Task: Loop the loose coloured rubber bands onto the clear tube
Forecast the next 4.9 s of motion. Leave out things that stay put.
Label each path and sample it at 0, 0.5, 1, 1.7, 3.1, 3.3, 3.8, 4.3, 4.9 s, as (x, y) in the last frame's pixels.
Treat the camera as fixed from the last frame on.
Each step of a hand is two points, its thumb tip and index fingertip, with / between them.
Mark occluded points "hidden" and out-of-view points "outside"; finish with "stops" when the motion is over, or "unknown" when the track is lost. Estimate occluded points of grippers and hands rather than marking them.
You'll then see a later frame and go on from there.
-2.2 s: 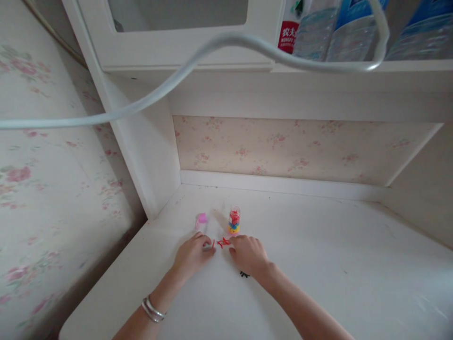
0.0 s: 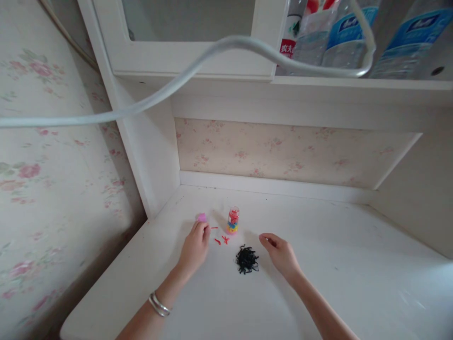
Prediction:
red rubber band: (214, 228) (233, 209) (234, 209) hidden hidden hidden hidden hidden hidden
red rubber band: (217, 242) (217, 242) (217, 242) (218, 241) (213, 231) (212, 232) (212, 235) (211, 233) (230, 208)
red rubber band: hidden hidden hidden hidden (220, 241) (221, 235) (232, 210) hidden hidden
left hand: (209, 228)/(212, 230) (232, 207)/(232, 207) (232, 206)/(233, 208) (214, 242)/(218, 240) (207, 231)/(209, 232) (206, 231)/(208, 234) (208, 235)/(209, 237) (208, 235)/(209, 235) (229, 207)/(228, 207)
right hand: (263, 236)/(259, 240) (269, 250)/(262, 253) (270, 252)/(263, 255) (265, 252)/(261, 255) (222, 242)/(223, 245) (223, 235)/(223, 242) (234, 207)/(233, 208) (243, 208)/(241, 208) (261, 244)/(256, 245)

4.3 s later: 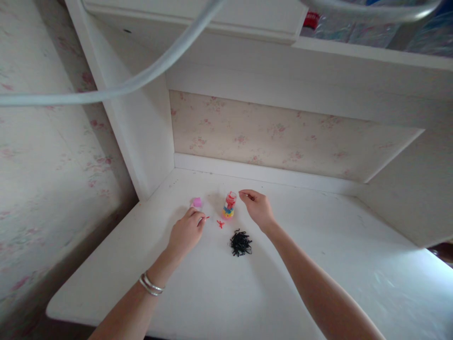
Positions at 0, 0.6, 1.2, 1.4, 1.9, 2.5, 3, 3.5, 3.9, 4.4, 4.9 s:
red rubber band: (207, 217) (234, 194) (237, 194) hidden hidden hidden hidden hidden hidden hidden hidden
red rubber band: hidden hidden hidden hidden hidden hidden hidden hidden (220, 223) (228, 213) (231, 190)
left hand: (203, 219)/(204, 219) (227, 192)/(227, 192) (229, 191)/(233, 190) (222, 197)/(233, 193) (223, 201)/(235, 196) (222, 201)/(234, 198) (212, 203)/(222, 199) (218, 226)/(218, 222) (218, 227)/(215, 224) (218, 225)/(217, 227) (216, 222)/(214, 223)
right hand: (242, 194)/(239, 194) (257, 229)/(251, 230) (258, 231)/(251, 232) (257, 231)/(251, 232) (256, 231)/(250, 232) (256, 233)/(250, 233) (256, 229)/(251, 230) (229, 224)/(227, 225) (224, 224)/(225, 228) (233, 212)/(231, 218) (236, 189)/(233, 193)

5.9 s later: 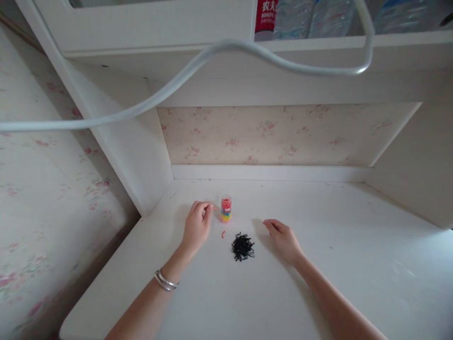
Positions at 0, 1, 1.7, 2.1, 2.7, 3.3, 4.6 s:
red rubber band: (215, 207) (229, 200) hidden hidden hidden hidden hidden
red rubber band: (223, 234) (223, 234) (223, 234) (223, 234) (224, 233) (219, 203) hidden
left hand: (211, 206)/(213, 208) (228, 198)/(228, 203) (217, 197)/(220, 203) (221, 231)/(219, 233) (220, 234)/(220, 238) (215, 204)/(216, 203) (230, 214)/(223, 200)

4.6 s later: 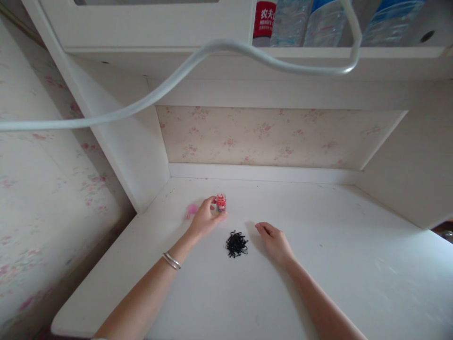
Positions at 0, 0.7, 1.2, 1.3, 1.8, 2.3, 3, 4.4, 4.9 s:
clear tube of coloured bands: (220, 205) (237, 208) (236, 209) (236, 209) (238, 210) stops
black rubber band: hidden hidden hidden hidden hidden hidden (245, 238) (240, 199) (241, 201)
left hand: (225, 212)/(218, 198) (240, 215)/(238, 202) (241, 213)/(240, 203) (241, 214)/(240, 203) (241, 214)/(241, 205) (241, 217)/(242, 204) (228, 233)/(228, 232) (219, 230)/(224, 228) (219, 229)/(224, 228)
right hand: (259, 225)/(256, 230) (258, 216)/(255, 212) (239, 204)/(236, 200) (238, 204)/(236, 202) (232, 203)/(236, 206) (251, 216)/(247, 217) (249, 237)/(246, 243) (242, 194)/(240, 198) (250, 198)/(247, 201)

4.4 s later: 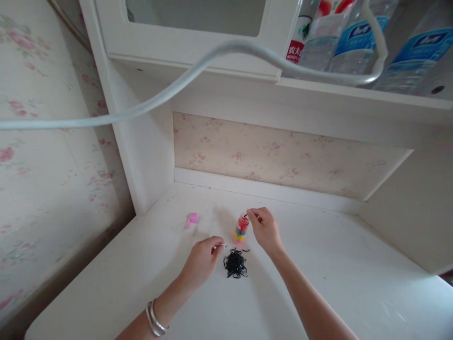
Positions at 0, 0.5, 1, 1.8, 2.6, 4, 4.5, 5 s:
black rubber band: (224, 246) (224, 243) (250, 217) hidden hidden hidden hidden hidden
black rubber band: (246, 250) (246, 250) (246, 250) (246, 250) (248, 239) (246, 215) (244, 217) hidden
black rubber band: hidden hidden hidden hidden (233, 267) (229, 250) stops
left hand: (222, 246)/(227, 245) (223, 245)/(227, 245) (249, 218)/(248, 219) (248, 214)/(247, 215) (233, 270)/(237, 272) (228, 252)/(230, 252) (228, 253)/(231, 255) (228, 253)/(232, 256)
right hand: (250, 211)/(246, 215) (258, 216)/(253, 218) (269, 243)/(262, 247) (266, 253)/(259, 252) (255, 242)/(251, 244) (251, 209)/(248, 215) (258, 220)/(244, 221) (257, 226)/(242, 224)

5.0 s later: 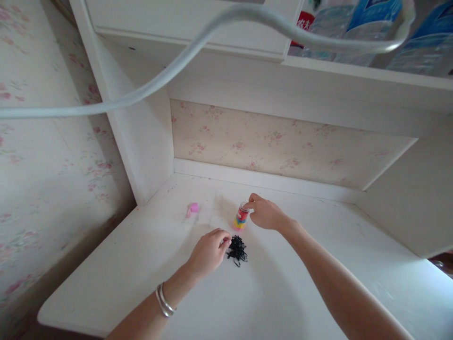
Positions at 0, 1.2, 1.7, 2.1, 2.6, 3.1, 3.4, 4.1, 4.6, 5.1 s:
black rubber band: (231, 238) (250, 206) hidden hidden hidden hidden hidden hidden hidden hidden
black rubber band: hidden hidden hidden hidden (250, 255) (258, 250) (255, 251) (247, 207) hidden hidden
black rubber band: hidden hidden hidden hidden hidden (230, 245) (229, 244) (225, 238) (227, 236) (250, 202)
left hand: (229, 240)/(232, 242) (249, 202)/(251, 202) (248, 200)/(251, 200) (237, 231)/(239, 230) (232, 258)/(235, 257) (229, 245)/(233, 245) (227, 243)/(230, 242) (221, 237)/(226, 238) (224, 236)/(228, 235) (246, 202)/(250, 199)
right hand: (257, 214)/(242, 212) (271, 256)/(260, 248) (271, 258)/(260, 251) (258, 264)/(250, 255) (257, 258)/(251, 261) (266, 251)/(260, 254) (263, 252)/(259, 252) (253, 206)/(250, 207) (265, 225)/(259, 225) (264, 254)/(257, 257)

